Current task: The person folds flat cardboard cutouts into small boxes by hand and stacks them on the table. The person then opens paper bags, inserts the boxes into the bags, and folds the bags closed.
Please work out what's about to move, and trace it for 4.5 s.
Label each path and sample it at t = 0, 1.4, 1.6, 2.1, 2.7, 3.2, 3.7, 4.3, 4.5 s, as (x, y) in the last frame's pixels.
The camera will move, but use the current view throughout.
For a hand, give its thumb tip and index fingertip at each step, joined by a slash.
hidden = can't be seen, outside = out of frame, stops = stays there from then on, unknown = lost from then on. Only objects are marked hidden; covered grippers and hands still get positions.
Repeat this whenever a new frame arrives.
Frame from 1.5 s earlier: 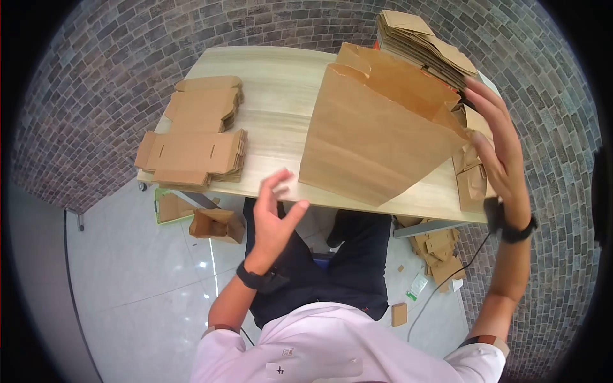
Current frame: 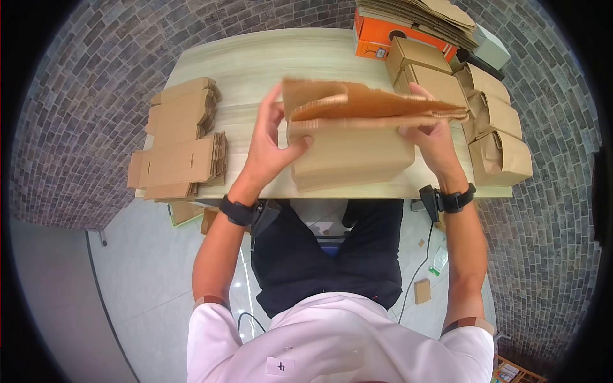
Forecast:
filled brown paper bag: (356, 139) (350, 156) (350, 151) (341, 145) (336, 150) (328, 143) (322, 137) (322, 129) (323, 127)
left hand: (309, 136)/(298, 100) (326, 174)/(318, 149) (320, 174)/(319, 150) (316, 171)/(342, 124) (299, 182)/(314, 118) (310, 176)/(267, 109) (302, 168)/(309, 104) (310, 159)/(328, 112) (309, 155)/(333, 114)
right hand: (400, 129)/(403, 96) (412, 148)/(387, 118) (378, 172)/(353, 109) (374, 163)/(352, 114) (383, 160)/(346, 116) (374, 143)/(338, 103) (361, 120)/(321, 91) (352, 113)/(317, 84) (345, 103)/(317, 81)

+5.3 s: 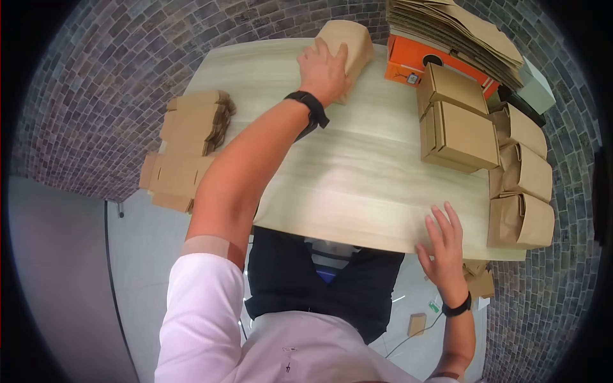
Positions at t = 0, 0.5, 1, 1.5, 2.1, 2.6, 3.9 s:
filled brown paper bag: (345, 56) (362, 38) (367, 40) (366, 46) stops
torn brown paper bag: hidden hidden hidden hidden (464, 21) (458, 17) (313, 210)
left hand: (342, 75)/(344, 45) (373, 54)/(366, 28) (385, 67)/(371, 26) (365, 151)/(364, 106) (306, 213)/(310, 205) (308, 212)/(311, 208) (273, 205)/(265, 176)
right hand: (423, 247)/(424, 218) (426, 241)/(430, 219) (426, 240)/(429, 222) (427, 241)/(434, 225) (518, 50)/(523, 54) (504, 46)/(515, 48) (393, 244)/(403, 242)

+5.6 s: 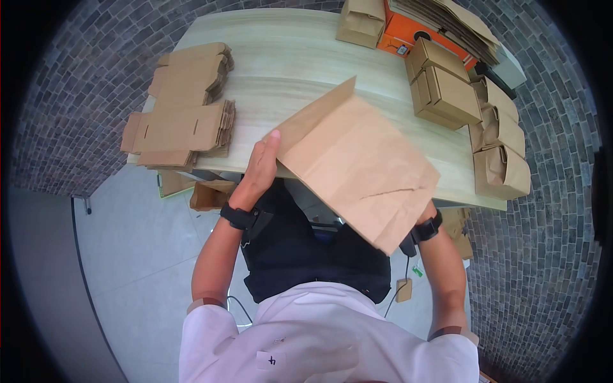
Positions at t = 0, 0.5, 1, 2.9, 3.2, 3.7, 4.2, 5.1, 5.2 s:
torn brown paper bag: (356, 163) (359, 158) (355, 148) (347, 121) (333, 109) (343, 117) (310, 95) (305, 103) (305, 103)
left hand: (276, 129)/(293, 131) (273, 116)/(297, 119) (270, 111)/(295, 108) (280, 180)/(271, 149) (340, 234)/(361, 218) (317, 175)/(317, 159) (295, 140)/(292, 131) (353, 222)/(370, 207) (386, 241)/(407, 216)

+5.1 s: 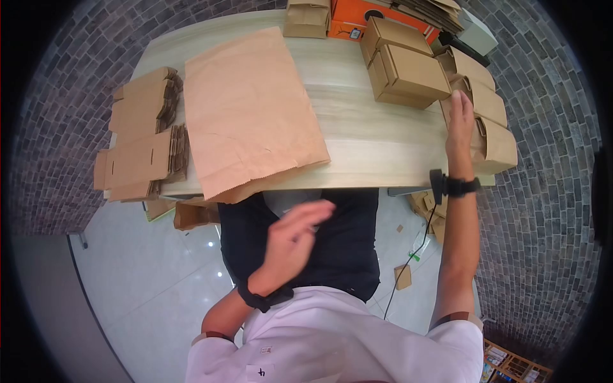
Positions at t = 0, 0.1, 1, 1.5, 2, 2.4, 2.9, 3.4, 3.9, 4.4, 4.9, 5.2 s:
stack of three small cardboard boxes: (409, 77) (409, 77) (412, 92) (410, 125) (409, 130) (412, 135) (423, 151) (410, 145) (409, 145) (407, 148) (408, 150) (415, 143)
left hand: (312, 229)/(328, 211) (352, 245)/(370, 215) (414, 123)/(387, 96) (416, 152)/(361, 98) (386, 116)/(367, 105) (386, 127)/(367, 110) (396, 173)/(380, 95) (393, 154)/(386, 105) (384, 151)/(387, 111) (396, 150)/(396, 116) (399, 174)/(422, 119) (401, 169)/(427, 113)
right hand: (455, 92)/(458, 89) (452, 81)/(451, 81) (437, 95)/(426, 94) (448, 125)/(427, 121) (436, 130)/(420, 127) (442, 146)/(425, 135) (436, 181)/(445, 121) (416, 179)/(435, 120) (414, 178)/(436, 116) (416, 179)/(426, 126) (417, 179)/(440, 115) (422, 174)/(443, 110)

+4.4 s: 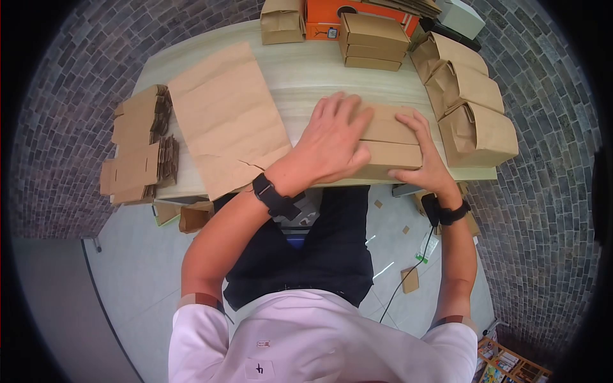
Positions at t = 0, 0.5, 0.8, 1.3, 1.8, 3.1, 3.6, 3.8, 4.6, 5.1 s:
stack of three small cardboard boxes: (375, 141) (377, 143) (382, 135) (375, 133) (388, 131) (370, 133) (389, 142) (377, 155) (311, 233) (308, 220)
left hand: (363, 144)/(361, 109) (371, 170)/(394, 109) (372, 165)/(396, 102) (365, 170)/(332, 91) (370, 174)/(339, 90) (369, 152)/(323, 78) (284, 184)/(261, 114) (238, 188)/(229, 141) (198, 142)/(201, 130) (206, 148)/(211, 135)
right hand: (393, 174)/(398, 116) (393, 175)/(415, 103) (397, 168)/(417, 97) (383, 159)/(362, 83) (394, 176)/(409, 94) (373, 166)/(374, 119) (408, 172)/(394, 142) (404, 183)/(390, 153) (339, 257)/(318, 218) (326, 233)/(307, 196)

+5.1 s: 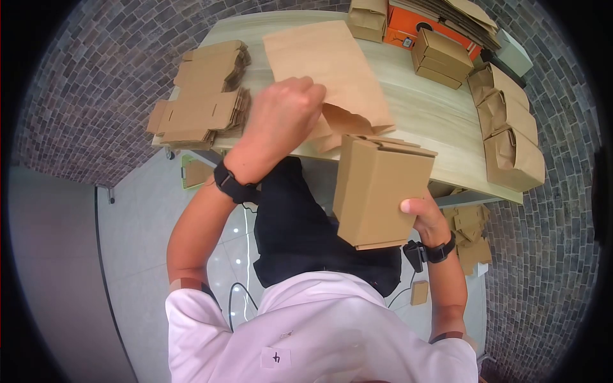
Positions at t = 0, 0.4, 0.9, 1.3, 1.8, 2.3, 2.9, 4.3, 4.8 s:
torn brown paper bag: (326, 81) (326, 88) (323, 88) (337, 85) (357, 93) (359, 96) (349, 94) (340, 98) (339, 99)
stack of three small cardboard boxes: (383, 191) (394, 200) (393, 208) (384, 198) (373, 216) (404, 210) (407, 190) (404, 167) (398, 165)
left hand: (312, 100)/(320, 90) (321, 148)/(300, 108) (309, 144)/(299, 125) (299, 96)/(297, 93) (324, 87)/(320, 86) (319, 123)/(319, 118) (328, 137)/(325, 135) (346, 172)/(357, 164) (366, 188)/(366, 170)
right hand: (401, 204)/(382, 172) (417, 214)/(397, 186) (417, 222)/(397, 196) (405, 211)/(385, 177) (396, 227)/(374, 171) (435, 230)/(398, 179) (432, 196)/(404, 161) (420, 170)/(404, 132) (415, 165)/(405, 132)

